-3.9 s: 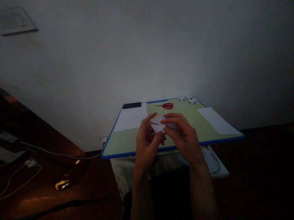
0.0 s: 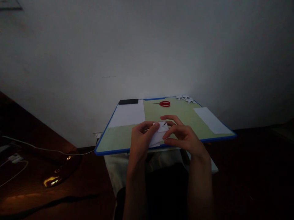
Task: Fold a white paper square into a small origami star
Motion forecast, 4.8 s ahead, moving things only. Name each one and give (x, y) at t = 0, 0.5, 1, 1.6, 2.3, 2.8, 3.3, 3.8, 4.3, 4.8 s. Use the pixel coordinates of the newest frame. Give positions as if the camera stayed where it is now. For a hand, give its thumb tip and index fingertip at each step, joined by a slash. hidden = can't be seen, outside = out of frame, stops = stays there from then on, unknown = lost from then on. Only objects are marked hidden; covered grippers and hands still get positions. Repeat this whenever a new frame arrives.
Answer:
folded white origami paper: (158, 133) (156, 130) (155, 128) (156, 129) (157, 128) (162, 122) (164, 122) (166, 126) (164, 121) (163, 124)
left hand: (160, 124)/(159, 125) (158, 123)/(156, 124) (155, 120)/(153, 122) (155, 122)/(152, 121) (159, 122)/(154, 120) (161, 120)/(153, 115) (168, 123)/(165, 119) (168, 128)/(167, 128) (160, 122)/(161, 123) (164, 124)/(161, 122)
right hand: (163, 143)/(164, 139) (163, 135)/(158, 135) (161, 130)/(164, 128) (163, 131)/(160, 130) (163, 130)/(164, 116) (166, 122)/(167, 114) (168, 123)/(170, 121) (170, 124)/(173, 126) (170, 122)/(170, 120) (168, 122)/(167, 115)

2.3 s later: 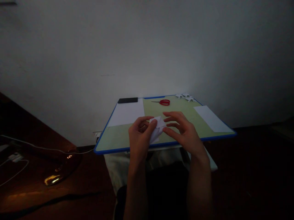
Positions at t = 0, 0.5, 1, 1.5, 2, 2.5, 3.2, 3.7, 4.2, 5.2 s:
folded white origami paper: (157, 127) (162, 121) (164, 120) (166, 125) (164, 120) (162, 123) (163, 119) (165, 117) (164, 117) (164, 112)
left hand: (158, 120)/(154, 119) (161, 119)/(152, 114) (167, 121)/(164, 118) (168, 126)/(167, 127) (160, 120)/(160, 122) (164, 123)/(161, 121) (162, 122)/(157, 115) (153, 116)/(158, 113) (163, 121)/(158, 115) (160, 120)/(154, 117)
right hand: (163, 129)/(164, 115) (166, 121)/(166, 113) (168, 122)/(170, 120) (170, 123)/(173, 125) (170, 120)/(170, 118) (168, 121)/(167, 114) (169, 121)/(170, 111) (174, 116)/(174, 109) stops

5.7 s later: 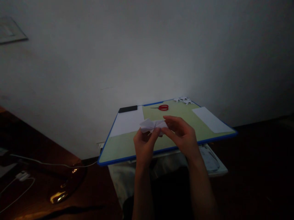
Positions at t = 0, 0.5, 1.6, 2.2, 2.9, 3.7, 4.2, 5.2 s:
folded white origami paper: (153, 126) (150, 128) (153, 130) (159, 130) stops
left hand: (160, 129)/(157, 128) (156, 128)/(153, 128) (162, 129)/(156, 128) (165, 131)/(157, 124) (166, 132)/(162, 129) (164, 131)/(160, 129) (165, 131)/(162, 130) (167, 129)/(164, 128)
right hand: (162, 129)/(164, 118) (165, 133)/(158, 130) (166, 125)/(166, 125) (169, 126)/(169, 126) (167, 128)/(169, 127) (165, 127)/(166, 124) (167, 129)/(168, 132) (167, 126)/(168, 130)

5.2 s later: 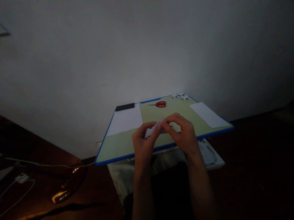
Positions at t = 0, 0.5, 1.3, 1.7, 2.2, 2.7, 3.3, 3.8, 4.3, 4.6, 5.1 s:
folded white origami paper: (154, 129) (154, 128) (154, 130) (154, 129) (153, 131) (156, 135) (155, 133) (158, 134) (161, 135) stops
left hand: (162, 126)/(159, 125) (157, 125)/(157, 127) (161, 131)/(158, 130) (160, 130)/(157, 127) (160, 132)/(159, 130) (162, 130)/(161, 130) (158, 127)/(158, 126) (160, 128)/(158, 125) (164, 132)/(160, 127) (163, 133)/(160, 127) (164, 135)/(163, 131)
right hand: (163, 123)/(163, 126) (164, 126)/(162, 121) (163, 130)/(160, 131) (164, 129)/(158, 129) (161, 132)/(159, 133) (163, 131)/(161, 134) (163, 129)/(160, 129) (164, 126)/(162, 122) (163, 127)/(164, 121) (163, 131)/(163, 126) (166, 131)/(163, 129)

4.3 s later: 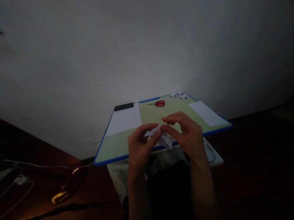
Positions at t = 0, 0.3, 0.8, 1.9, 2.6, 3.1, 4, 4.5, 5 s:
folded white origami paper: (159, 135) (159, 134) (160, 135) (161, 136) (159, 135) (158, 131) (152, 126) (153, 130) (154, 129)
left hand: (162, 132)/(158, 126) (161, 133)/(158, 127) (162, 134)/(160, 131) (162, 135)/(167, 135) (156, 130)/(159, 131) (158, 126)/(156, 122) (160, 130)/(157, 125) (160, 133)/(159, 126) (162, 130)/(160, 125)
right hand: (161, 127)/(161, 121) (161, 131)/(161, 126) (163, 131)/(161, 129) (162, 134)/(163, 132) (162, 131)/(159, 127) (163, 122)/(165, 121) (164, 126)/(159, 123) (162, 131)/(157, 131) (164, 127)/(158, 129)

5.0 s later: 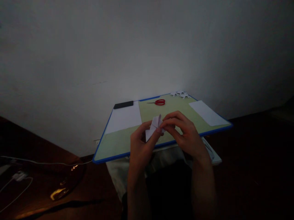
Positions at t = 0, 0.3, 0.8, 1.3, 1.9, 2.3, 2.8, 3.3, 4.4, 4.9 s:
folded white origami paper: (155, 127) (155, 128) (155, 129) (154, 127) (154, 127) (153, 128) (153, 121) (154, 125) (155, 121) (153, 122)
left hand: (163, 129)/(161, 123) (163, 130)/(161, 125) (162, 130)/(160, 127) (160, 127)/(153, 121) (160, 127)/(152, 121) (160, 129)/(152, 123) (158, 124)/(152, 122) (156, 125)/(145, 118) (155, 124)/(154, 125) (158, 124)/(154, 123)
right hand: (165, 126)/(159, 127) (163, 126)/(159, 128) (163, 127)/(161, 125) (159, 127)/(160, 126) (164, 124)/(161, 123) (163, 127)/(165, 126) (163, 120)/(165, 120) (157, 127)/(161, 124) (163, 120)/(166, 116) (161, 123)/(163, 122)

